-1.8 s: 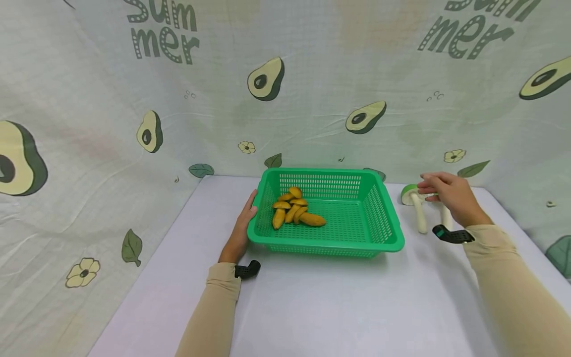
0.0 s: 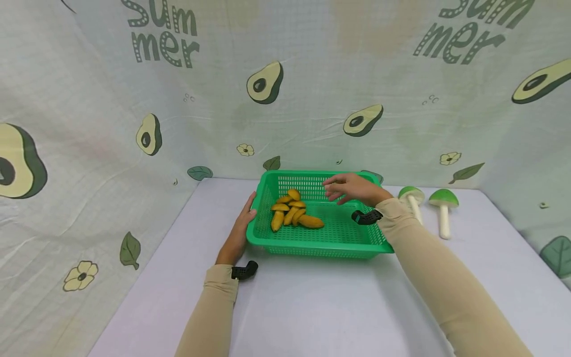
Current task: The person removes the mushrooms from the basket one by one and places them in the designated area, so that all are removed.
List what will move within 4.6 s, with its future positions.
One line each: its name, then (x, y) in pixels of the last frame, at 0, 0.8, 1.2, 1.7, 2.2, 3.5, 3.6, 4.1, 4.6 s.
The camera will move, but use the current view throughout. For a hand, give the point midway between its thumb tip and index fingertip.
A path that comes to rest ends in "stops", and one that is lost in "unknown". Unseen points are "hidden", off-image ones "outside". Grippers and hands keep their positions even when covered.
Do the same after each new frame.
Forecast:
yellow toy mushroom: (308, 221) (308, 221) (308, 221) (308, 221) (308, 221) (309, 223) (308, 221) (317, 205) (339, 188)
right hand: (327, 186) (313, 206) (312, 212) (310, 213) (309, 216) (308, 219) (308, 216) (316, 199) (343, 181)

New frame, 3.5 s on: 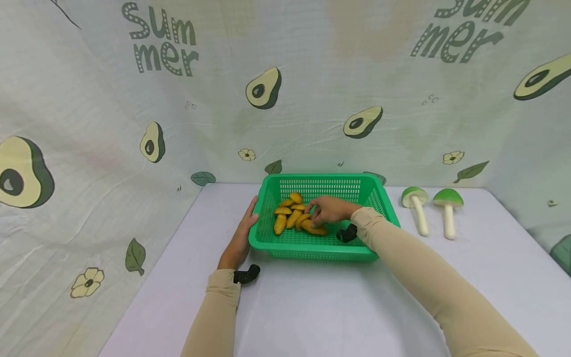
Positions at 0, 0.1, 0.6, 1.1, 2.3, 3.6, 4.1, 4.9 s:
yellow toy mushroom: (310, 226) (310, 224) (318, 208) (339, 190) (379, 194) (418, 213) (426, 230) (427, 247)
right hand: (310, 222) (310, 219) (317, 201) (343, 183) (386, 189) (430, 207) (437, 226) (434, 241)

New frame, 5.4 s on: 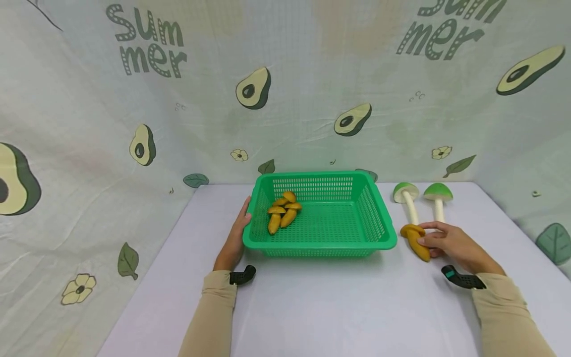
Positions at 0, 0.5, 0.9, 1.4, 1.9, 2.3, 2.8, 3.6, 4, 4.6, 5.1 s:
right hand: (424, 236) (423, 237) (423, 237) (426, 236) (430, 235) (434, 234) (437, 234) (443, 225) (442, 222) (431, 214) (407, 197)

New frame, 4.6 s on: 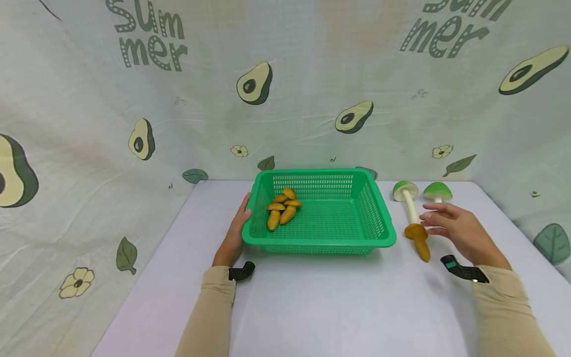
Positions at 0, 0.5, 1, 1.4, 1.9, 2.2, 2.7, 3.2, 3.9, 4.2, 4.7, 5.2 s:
right hand: (431, 213) (408, 195) (376, 182) (353, 176) (330, 178) (316, 186) (304, 194) (300, 203) (295, 204) (296, 206) (299, 212) (301, 208)

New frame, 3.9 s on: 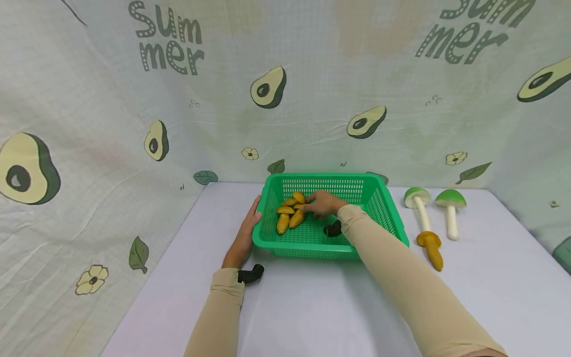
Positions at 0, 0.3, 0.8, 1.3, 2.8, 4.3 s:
yellow toy mushroom: (298, 215) (299, 216) (302, 220) (308, 219) (318, 198) (357, 194)
right hand: (306, 207) (306, 209) (310, 216) (312, 212) (320, 184) (361, 181)

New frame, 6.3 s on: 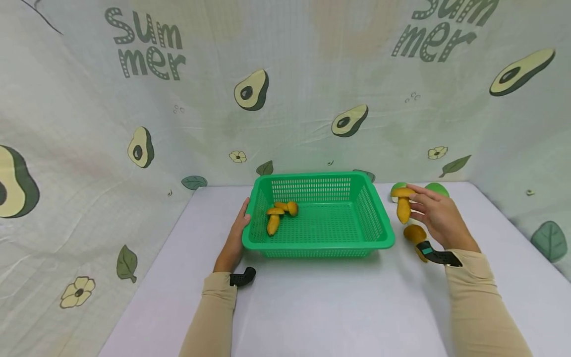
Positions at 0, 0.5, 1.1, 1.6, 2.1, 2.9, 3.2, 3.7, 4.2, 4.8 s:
yellow toy mushroom: (403, 204) (415, 214) (421, 221) (425, 225) (434, 231) (441, 242) stops
right hand: (413, 190) (425, 199) (430, 207) (433, 212) (443, 217) (451, 230) stops

